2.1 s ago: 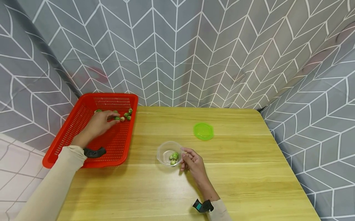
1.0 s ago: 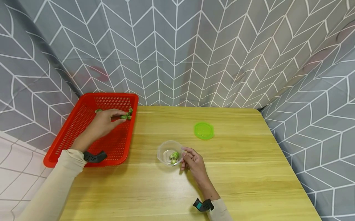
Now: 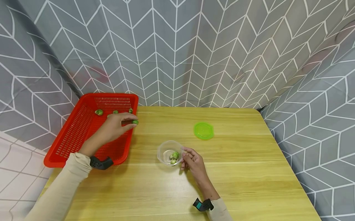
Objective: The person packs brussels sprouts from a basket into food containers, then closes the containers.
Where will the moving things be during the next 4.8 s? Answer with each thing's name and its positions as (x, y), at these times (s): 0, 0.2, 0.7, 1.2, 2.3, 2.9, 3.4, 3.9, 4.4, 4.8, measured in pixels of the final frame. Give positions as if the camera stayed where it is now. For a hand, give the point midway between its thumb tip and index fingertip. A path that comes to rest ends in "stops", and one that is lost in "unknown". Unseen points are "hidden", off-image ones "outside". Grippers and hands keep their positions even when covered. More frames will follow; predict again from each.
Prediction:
green brussels sprout: (135, 122) (138, 123) (146, 128) (154, 134) (169, 146) (175, 154) (177, 157) stops
left hand: (135, 123) (137, 125) (145, 130) (154, 137) (170, 149) (176, 156) (178, 160) stops

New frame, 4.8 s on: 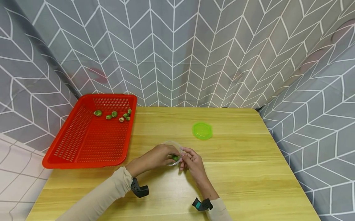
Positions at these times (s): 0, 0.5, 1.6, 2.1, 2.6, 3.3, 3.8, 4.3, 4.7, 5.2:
left hand: (176, 162) (176, 162) (160, 139) (143, 126) (128, 116) (110, 108) (101, 109) (98, 110) stops

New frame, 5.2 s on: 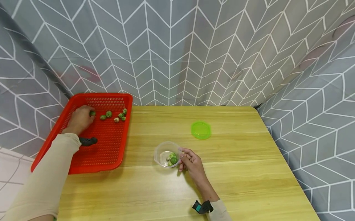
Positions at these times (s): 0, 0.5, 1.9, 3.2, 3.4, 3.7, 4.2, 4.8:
large green brussels sprout: (93, 114) (93, 114) (98, 115) (125, 122) (130, 125) (136, 130) (150, 138) (164, 150)
left hand: (90, 113) (90, 113) (96, 115) (122, 121) (128, 125) (135, 129) (149, 139) (164, 153)

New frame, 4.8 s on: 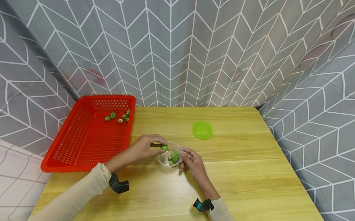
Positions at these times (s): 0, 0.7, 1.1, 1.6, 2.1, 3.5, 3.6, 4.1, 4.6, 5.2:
large green brussels sprout: (165, 148) (168, 159) (169, 162) (170, 162) (164, 159) stops
left hand: (165, 150) (169, 162) (168, 165) (169, 164) (166, 159) (141, 133) (137, 130) (122, 122) (109, 117) (105, 116)

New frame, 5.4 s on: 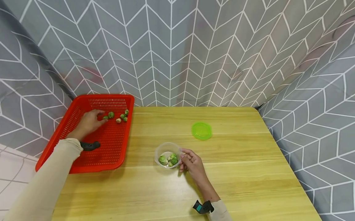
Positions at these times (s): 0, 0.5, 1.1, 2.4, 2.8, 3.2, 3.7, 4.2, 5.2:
small green brussels sprout: (105, 118) (105, 117) (104, 118) (109, 120) (111, 120) (113, 120) (122, 122) (139, 130) (166, 146)
left hand: (102, 117) (103, 118) (102, 118) (107, 121) (109, 121) (111, 121) (120, 123) (138, 131) (165, 149)

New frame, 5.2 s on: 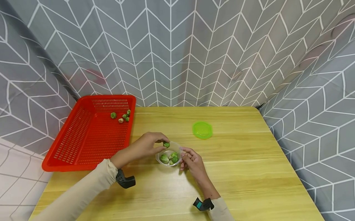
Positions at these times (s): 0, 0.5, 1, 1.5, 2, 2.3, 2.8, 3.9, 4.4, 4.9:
small green brussels sprout: (166, 145) (171, 150) (171, 153) (171, 153) (169, 152) stops
left hand: (166, 147) (171, 153) (171, 156) (171, 157) (171, 156) (171, 152) (164, 144) (132, 119) (121, 117) (119, 118)

